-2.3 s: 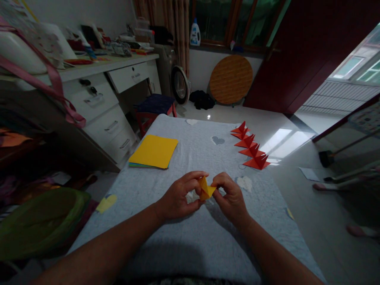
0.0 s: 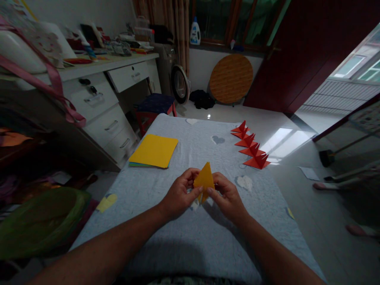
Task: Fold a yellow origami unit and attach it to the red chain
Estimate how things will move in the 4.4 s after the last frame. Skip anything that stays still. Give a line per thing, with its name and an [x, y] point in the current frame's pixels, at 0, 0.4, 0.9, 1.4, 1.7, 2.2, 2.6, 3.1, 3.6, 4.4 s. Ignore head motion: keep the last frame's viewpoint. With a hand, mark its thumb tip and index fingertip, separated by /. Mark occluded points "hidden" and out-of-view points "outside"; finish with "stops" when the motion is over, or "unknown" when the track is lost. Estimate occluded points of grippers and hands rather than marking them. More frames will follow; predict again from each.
folded yellow origami paper: [205, 180] [204, 183] [203, 187] [200, 195] [201, 189] [206, 180] [202, 189] [202, 187] [202, 196] [204, 200]
left hand: [205, 188]/[203, 179] [205, 187]/[205, 188] [208, 189]/[207, 190] [201, 181]/[197, 186] [196, 175]/[192, 178] [192, 172]/[187, 180] [199, 182]/[198, 173] [203, 181]/[200, 183] [209, 193]/[205, 195] [212, 194]/[208, 199]
right hand: [206, 189]/[205, 189] [206, 187]/[206, 188] [207, 187]/[208, 192] [200, 195]/[203, 196] [201, 193]/[204, 194] [211, 181]/[214, 180] [206, 189]/[209, 189] [206, 185]/[207, 179] [203, 188]/[204, 189] [206, 186]/[211, 192]

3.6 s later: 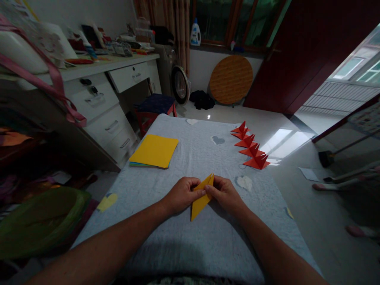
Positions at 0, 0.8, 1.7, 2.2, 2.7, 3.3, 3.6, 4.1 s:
folded yellow origami paper: [202, 196] [204, 200] [203, 197] [203, 200] [196, 182] [198, 183] [198, 185] [202, 189]
left hand: [209, 193]/[205, 195] [212, 194]/[208, 199] [209, 190]/[205, 195] [211, 195]/[205, 200] [201, 175]/[201, 176] [198, 177]/[194, 171] [198, 179]/[197, 175] [198, 182]/[201, 185]
right hand: [203, 188]/[204, 189] [206, 186]/[211, 192] [206, 185]/[211, 188] [214, 179]/[215, 185] [208, 190]/[203, 179] [207, 189]/[201, 184] [206, 189]/[201, 183] [209, 185]/[205, 188]

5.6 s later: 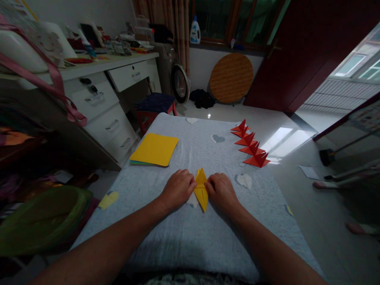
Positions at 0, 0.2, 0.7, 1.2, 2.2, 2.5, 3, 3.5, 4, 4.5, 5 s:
left hand: [195, 183]/[192, 187] [195, 182]/[192, 188] [197, 184]/[204, 182] [199, 187]/[200, 188] [196, 189]/[195, 192] [194, 196]/[195, 196] [193, 194]/[194, 195] [194, 199]/[198, 195] [191, 201]/[193, 199] [192, 186]/[192, 187] [197, 187]/[195, 162]
right hand: [207, 183]/[208, 188] [207, 183]/[208, 188] [206, 183]/[207, 184] [206, 185]/[205, 185] [207, 182]/[205, 185] [206, 183]/[206, 185] [206, 183]/[204, 186] [203, 186]/[205, 183] [211, 185]/[206, 178] [204, 186]/[207, 184] [204, 186]/[204, 183]

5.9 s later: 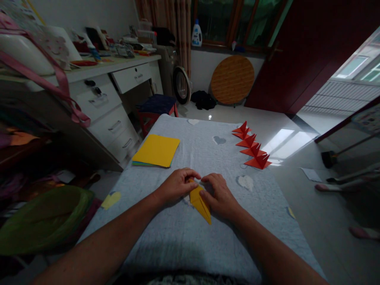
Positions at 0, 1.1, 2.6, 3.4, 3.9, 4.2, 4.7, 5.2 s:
folded yellow origami paper: [199, 199] [208, 181] [200, 180] stops
left hand: [197, 185]/[201, 180] [198, 180]/[203, 174] [198, 184]/[194, 187] [196, 179]/[192, 182] [195, 179]/[193, 178] [196, 178]/[199, 168] [196, 178]/[200, 171] [196, 179]/[198, 167]
right hand: [203, 191]/[202, 184] [207, 184]/[207, 176] [206, 183]/[205, 186] [206, 182]/[206, 186] [204, 184]/[198, 182] stops

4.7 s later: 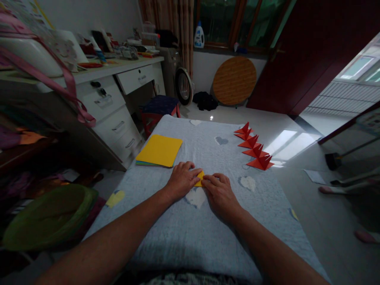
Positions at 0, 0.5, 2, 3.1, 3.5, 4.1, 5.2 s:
left hand: [198, 178]/[202, 171] [198, 179]/[200, 167] [198, 180]/[200, 173] [196, 180]/[201, 172] [197, 180]/[201, 172] [197, 180]/[200, 175] [198, 181]/[199, 182]

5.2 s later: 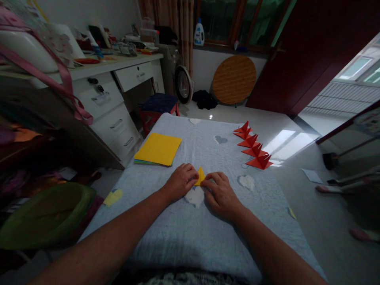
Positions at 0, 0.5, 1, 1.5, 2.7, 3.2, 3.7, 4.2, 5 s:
folded yellow origami paper: [200, 177] [201, 177] [200, 178] [200, 179] [203, 183] stops
left hand: [197, 180]/[198, 181] [196, 183]/[196, 182] [194, 183]/[194, 178] [195, 176]/[197, 171] [204, 180]/[205, 181] [207, 181]/[205, 182] [206, 181]/[206, 183] [206, 183]/[207, 185] [209, 184]/[208, 185]
right hand: [207, 191]/[200, 186] [206, 196]/[199, 190] [212, 193]/[207, 191] [214, 188]/[203, 186] [210, 182]/[209, 183] [210, 183]/[206, 183] [209, 184]/[207, 185] [211, 183]/[211, 186] [210, 183]/[211, 186]

